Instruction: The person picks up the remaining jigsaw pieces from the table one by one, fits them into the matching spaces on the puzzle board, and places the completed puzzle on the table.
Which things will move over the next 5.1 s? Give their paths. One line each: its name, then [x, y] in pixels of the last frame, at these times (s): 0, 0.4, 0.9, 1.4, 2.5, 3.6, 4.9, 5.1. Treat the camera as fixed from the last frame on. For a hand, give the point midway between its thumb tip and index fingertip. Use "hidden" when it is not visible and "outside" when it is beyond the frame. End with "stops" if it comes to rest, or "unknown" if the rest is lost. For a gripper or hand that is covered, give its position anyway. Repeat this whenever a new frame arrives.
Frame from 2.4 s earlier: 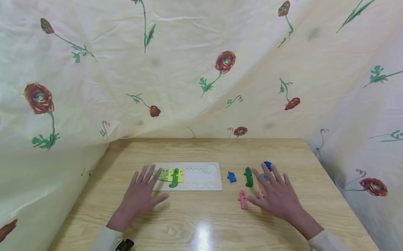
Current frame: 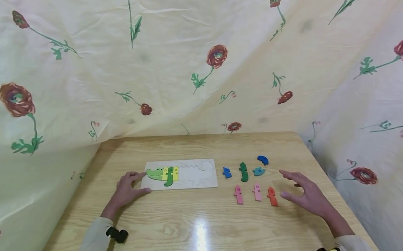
orange puzzle piece: [272, 197] [272, 197] [272, 197] [272, 197] [273, 193] [254, 171] [207, 157] [201, 158]
right hand: [287, 182] [284, 186] [280, 192] [278, 195] [278, 194] [260, 172] [212, 158] [207, 159]

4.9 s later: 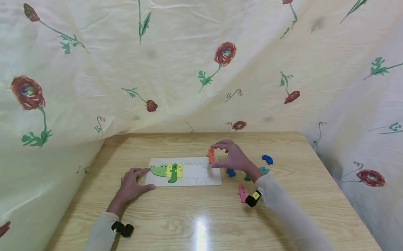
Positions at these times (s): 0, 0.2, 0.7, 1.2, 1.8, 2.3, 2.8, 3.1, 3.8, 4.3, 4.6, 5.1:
orange puzzle piece: [212, 155] [206, 156] [197, 158] [188, 164] [185, 167] stops
right hand: [217, 156] [212, 157] [202, 159] [193, 164] [190, 168] [190, 170] [190, 171] [190, 171] [191, 170] [195, 168] [201, 166] [230, 158]

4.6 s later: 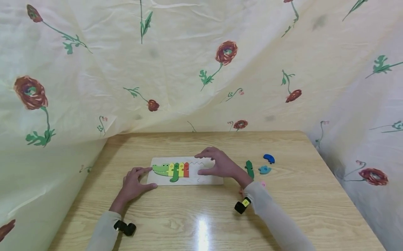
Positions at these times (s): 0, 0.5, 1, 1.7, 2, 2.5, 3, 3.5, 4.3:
right hand: [202, 165] [232, 157] [258, 163] [270, 178] [269, 183] [270, 188] [269, 190] [269, 191] [270, 187]

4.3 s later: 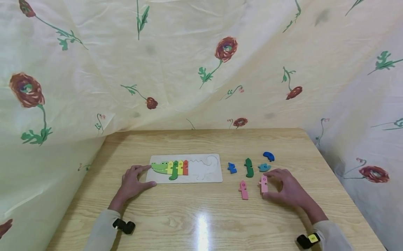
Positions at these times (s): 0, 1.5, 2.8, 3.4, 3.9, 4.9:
light pink puzzle piece: [264, 183] [237, 160] [198, 157] [192, 162] [191, 163] [190, 164]
right hand: [270, 185] [243, 161] [204, 158] [198, 162] [196, 165] [195, 165]

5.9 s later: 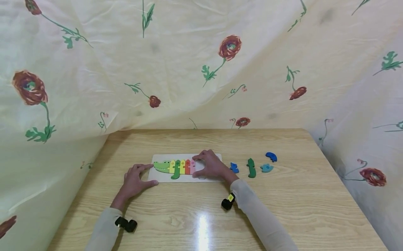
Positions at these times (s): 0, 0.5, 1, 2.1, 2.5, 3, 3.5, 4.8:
right hand: [198, 168] [199, 167] [208, 158] [244, 171] [248, 180] [251, 189] [250, 192] [251, 192]

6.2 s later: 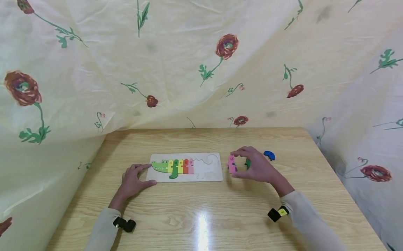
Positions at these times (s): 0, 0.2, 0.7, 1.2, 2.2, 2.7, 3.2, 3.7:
darker pink puzzle piece: [232, 164] [226, 161] [213, 155] [203, 157] [196, 163] stops
right hand: [238, 165] [232, 162] [219, 156] [209, 158] [202, 163] [202, 165] stops

